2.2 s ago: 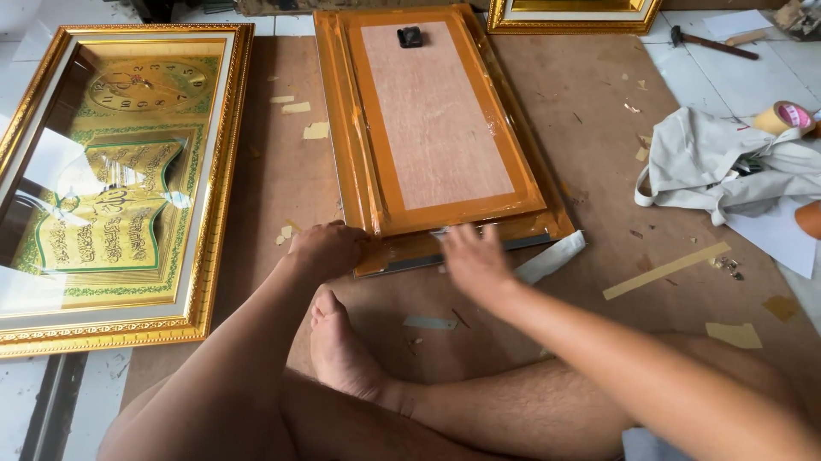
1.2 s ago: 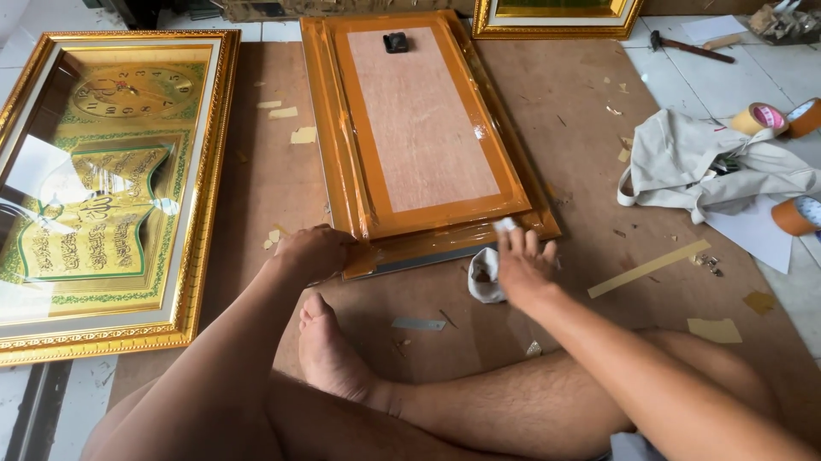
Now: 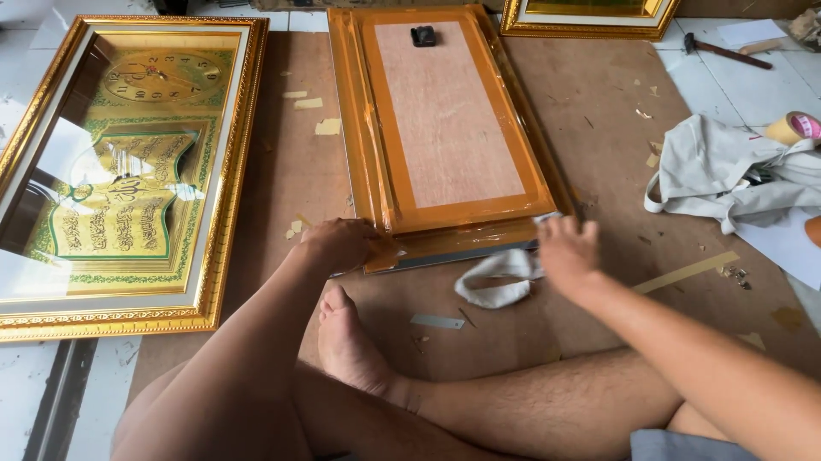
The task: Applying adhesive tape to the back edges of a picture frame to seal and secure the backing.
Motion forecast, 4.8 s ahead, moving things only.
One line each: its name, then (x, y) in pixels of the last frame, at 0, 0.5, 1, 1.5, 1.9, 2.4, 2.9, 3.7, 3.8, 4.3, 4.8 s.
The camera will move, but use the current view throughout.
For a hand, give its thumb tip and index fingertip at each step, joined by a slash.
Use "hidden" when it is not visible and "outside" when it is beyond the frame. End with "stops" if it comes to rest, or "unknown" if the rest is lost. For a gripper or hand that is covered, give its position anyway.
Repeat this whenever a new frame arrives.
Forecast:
white cloth strip: (500, 274) (383, 313) (376, 316) (366, 311) (366, 311) (475, 286) (504, 266) (436, 309) (414, 329) (441, 303) (562, 263)
left hand: (363, 242)/(374, 240) (366, 246)/(378, 242) (360, 246)/(367, 231) (349, 253)/(354, 253) (354, 253)/(361, 250) (358, 252)/(362, 246) (362, 253)/(367, 241) (352, 254)/(365, 247) (361, 254)/(366, 243) (374, 248)/(370, 240) (367, 255)/(371, 243)
right hand: (555, 248)/(542, 229) (421, 280)/(392, 256) (393, 265)/(373, 248) (373, 264)/(366, 271) (377, 272)/(362, 266) (537, 267)/(529, 228) (551, 267)/(552, 229) (445, 264)/(442, 242) (410, 273)/(399, 244) (486, 267)/(459, 240) (477, 263)/(465, 255)

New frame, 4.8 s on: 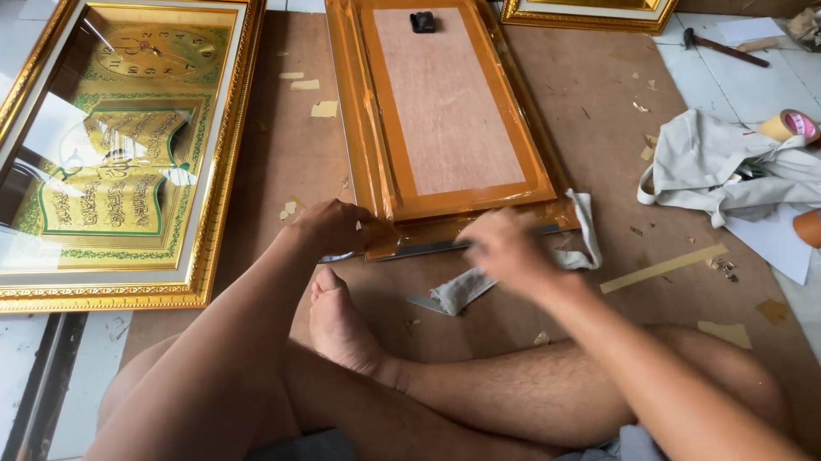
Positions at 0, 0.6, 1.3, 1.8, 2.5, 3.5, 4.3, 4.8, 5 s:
brown adhesive tape roll: (339, 248) (337, 246) (333, 247) (333, 246) (333, 245) (345, 237) (425, 223) (430, 227) (409, 224)
metal cutter blade: (425, 303) (425, 303) (369, 250) (350, 239) (356, 238) (440, 322) stops
left hand: (366, 236)/(369, 225) (366, 240)/(355, 218) (349, 234)/(342, 232) (347, 235)/(341, 230) (346, 236)/(343, 226) (360, 230)/(353, 229) (438, 226)/(432, 230) (433, 259)/(432, 221) (390, 244)/(400, 206)
right hand: (474, 247)/(463, 239) (441, 304)/(433, 282) (387, 255)/(394, 261) (364, 240)/(372, 244) (367, 241)/(370, 243) (479, 241)/(473, 245) (485, 210)/(474, 204) (466, 218)/(469, 221) (499, 199)/(504, 201)

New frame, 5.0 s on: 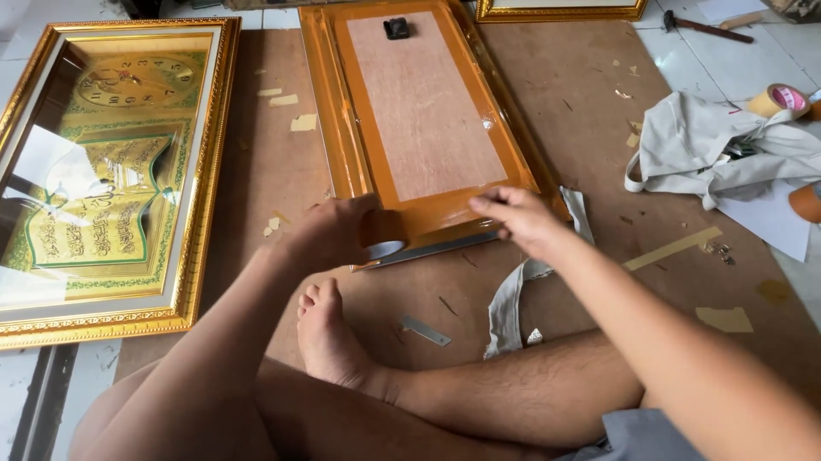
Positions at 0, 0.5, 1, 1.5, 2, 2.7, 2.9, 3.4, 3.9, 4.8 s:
brown adhesive tape roll: (382, 234) (312, 259) (363, 251) (365, 244) (363, 242) (361, 242) (360, 242) (362, 241) (362, 241) (291, 265)
left hand: (363, 256)/(373, 217) (333, 279)/(319, 247) (369, 262)/(367, 225) (370, 264)/(369, 231) (373, 259)/(373, 228) (373, 258)/(370, 226) (373, 259)/(370, 227) (370, 256)/(369, 226) (366, 261)/(363, 225) (318, 249)/(297, 235)
right hand: (469, 203)/(477, 203) (540, 212)/(545, 212) (568, 208)/(581, 193) (563, 208)/(569, 208) (560, 207)/(569, 208) (559, 208)/(566, 209) (558, 209)/(569, 206) (561, 201)/(569, 207) (566, 202)/(573, 210) (556, 205)/(562, 210)

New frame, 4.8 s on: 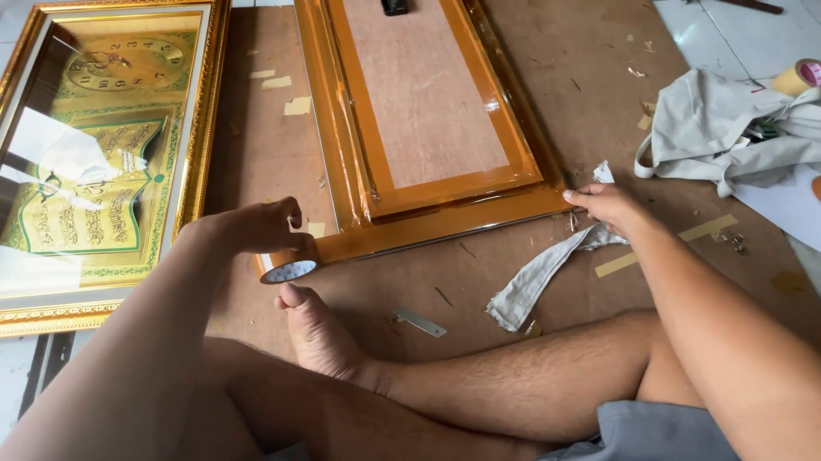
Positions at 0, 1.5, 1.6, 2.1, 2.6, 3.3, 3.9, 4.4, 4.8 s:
white cloth strip: (552, 257) (567, 252) (565, 247) (518, 273) (410, 288) (513, 252) (479, 257) (506, 246) (544, 242)
brown adhesive tape roll: (286, 260) (300, 259) (301, 259) (305, 265) stops
left hand: (314, 243)/(293, 229) (329, 242)/(332, 223) (329, 242)/(333, 225) (329, 251)/(337, 232) (329, 250)/(333, 231) (335, 252)/(338, 235) (336, 254)/(337, 251) (343, 255)/(340, 250) (335, 257)/(333, 254)
right hand: (566, 193)/(572, 198) (615, 237)/(623, 219) (613, 245)/(615, 229) (478, 248)/(510, 216) (371, 305)/(357, 260) (521, 265)/(493, 207) (430, 278)/(417, 247) (480, 268)/(473, 245) (513, 249)/(526, 230)

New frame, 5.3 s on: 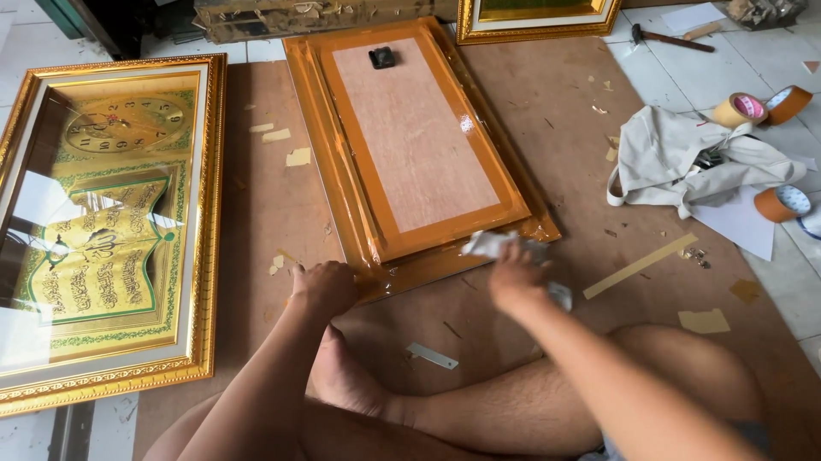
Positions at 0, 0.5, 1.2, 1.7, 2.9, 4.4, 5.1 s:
white cloth strip: (526, 256) (551, 274) (552, 275) (549, 276) (443, 285) stops
right hand: (511, 265)/(508, 242) (558, 258)/(550, 227) (557, 266)/(547, 236) (553, 274)/(554, 237) (406, 317)/(378, 285) (383, 310)/(360, 305) (373, 308)/(359, 300)

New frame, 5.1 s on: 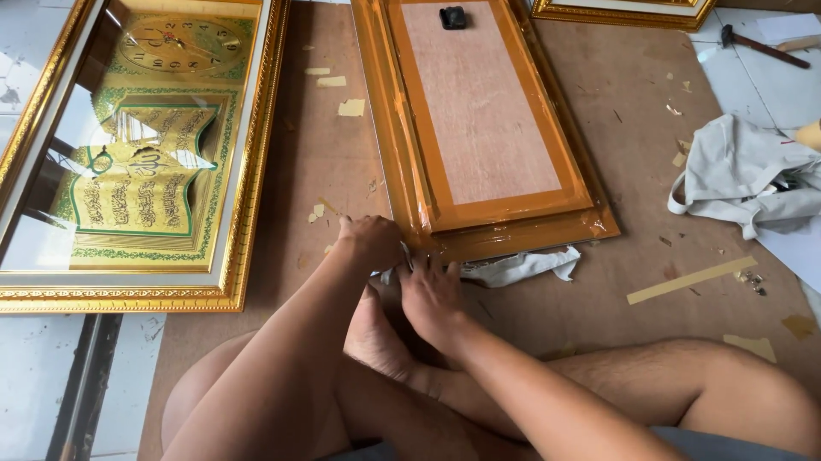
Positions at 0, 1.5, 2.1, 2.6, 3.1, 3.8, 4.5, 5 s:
white cloth strip: (491, 271) (582, 223) (493, 283) (553, 254) (504, 287) (505, 292) (502, 284) (514, 278)
right hand: (416, 276)/(400, 265) (589, 229)/(574, 244) (431, 279)/(421, 263) (566, 227)/(569, 231) (451, 276)/(443, 244) (442, 279)/(422, 255) (439, 269)/(419, 240) (452, 267)/(430, 236)

